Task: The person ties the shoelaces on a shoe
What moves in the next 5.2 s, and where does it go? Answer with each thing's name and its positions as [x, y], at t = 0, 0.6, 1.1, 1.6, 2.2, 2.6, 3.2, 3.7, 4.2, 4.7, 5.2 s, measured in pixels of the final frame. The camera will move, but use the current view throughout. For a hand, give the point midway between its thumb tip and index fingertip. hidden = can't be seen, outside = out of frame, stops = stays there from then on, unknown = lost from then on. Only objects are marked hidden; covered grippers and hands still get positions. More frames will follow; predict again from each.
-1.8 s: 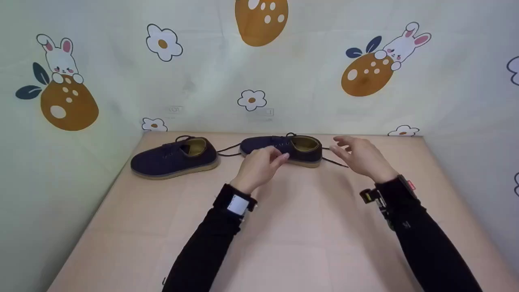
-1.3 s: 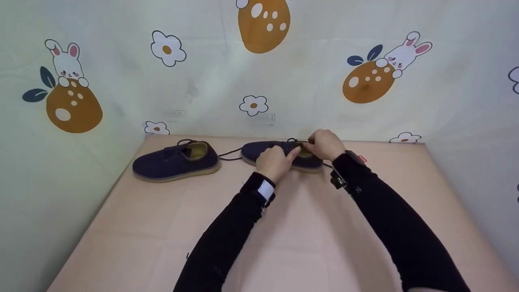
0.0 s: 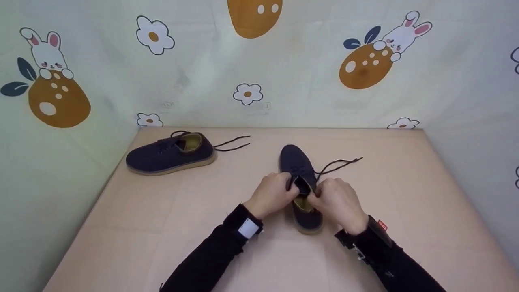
dark shoelace: [305, 172] [309, 179] [311, 180] [308, 171] [303, 178] [306, 177] [313, 179] [309, 178] [297, 179] [302, 179] [303, 177]
left hand: [288, 191] [285, 199] [299, 186] [294, 157] [289, 134] [317, 131] [294, 152] [277, 146] [280, 148] [294, 179] [288, 182]
right hand: [316, 204] [319, 190] [318, 195] [315, 191] [324, 192] [343, 174] [359, 167] [326, 147] [287, 149] [316, 186] [335, 167]

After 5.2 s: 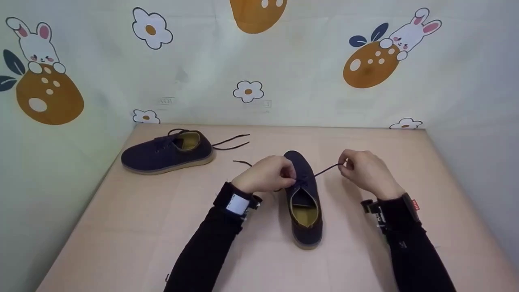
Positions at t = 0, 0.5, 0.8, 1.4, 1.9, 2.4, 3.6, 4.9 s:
dark shoelace: [305, 179] [309, 177] [308, 177] [306, 168] [305, 173] [304, 175] stops
left hand: [290, 183] [277, 181] [276, 179] [294, 175] [294, 174] [293, 174] [292, 176] [282, 181]
right hand: [338, 169] [376, 157] [373, 158] [336, 174] [310, 183] [308, 184] [318, 189] [316, 183]

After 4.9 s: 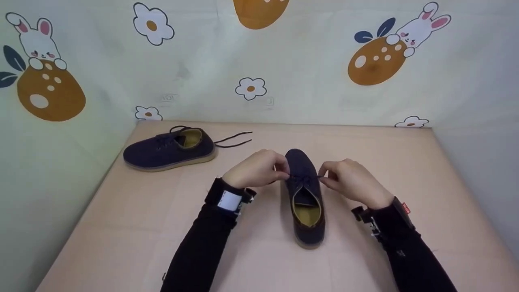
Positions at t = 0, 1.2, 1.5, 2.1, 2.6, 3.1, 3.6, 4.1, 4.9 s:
left hand: [284, 180] [262, 189] [266, 181] [287, 154] [296, 131] [290, 159] [296, 167] [289, 167] [288, 169]
right hand: [318, 182] [351, 188] [347, 183] [346, 183] [345, 183] [346, 183] [345, 183] [343, 184] [342, 178]

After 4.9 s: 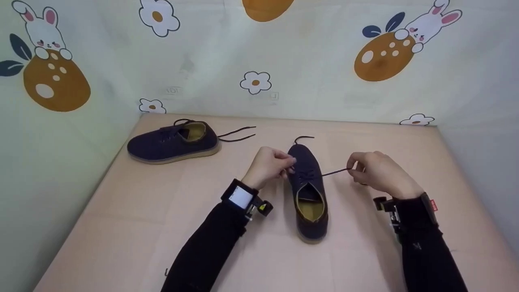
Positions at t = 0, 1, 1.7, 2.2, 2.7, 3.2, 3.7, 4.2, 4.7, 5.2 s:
dark shoelace: [306, 174] [298, 164] [294, 165] [298, 167] [301, 173] [300, 171] [300, 164] stops
left hand: [292, 164] [294, 168] [287, 157] [290, 165] [284, 189] [268, 192] [273, 181] [278, 169] [278, 163] [282, 167]
right hand: [346, 174] [287, 151] [296, 178] [302, 175] [307, 172] stops

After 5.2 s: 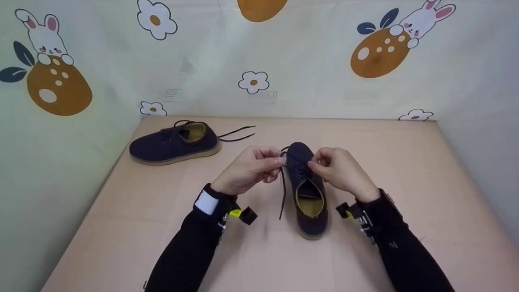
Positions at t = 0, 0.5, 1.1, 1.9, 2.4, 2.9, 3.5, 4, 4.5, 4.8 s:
dark shoelace: [297, 162] [298, 164] [300, 166] [299, 166] [302, 168] stops
left hand: [280, 164] [280, 169] [284, 173] [287, 166] [293, 172] [292, 167] [292, 169] [296, 174] [297, 183] [295, 177]

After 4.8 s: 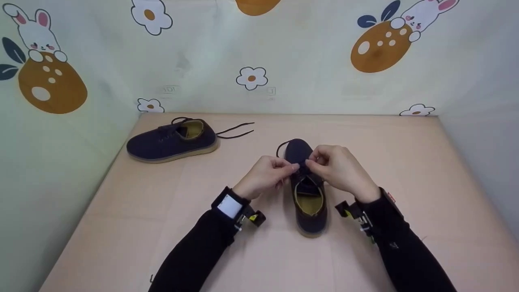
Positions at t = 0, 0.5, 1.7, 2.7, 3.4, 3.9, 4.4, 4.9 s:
right hand: [305, 167] [305, 167] [305, 166] [302, 176] [311, 184] [316, 170] [307, 170] [303, 170]

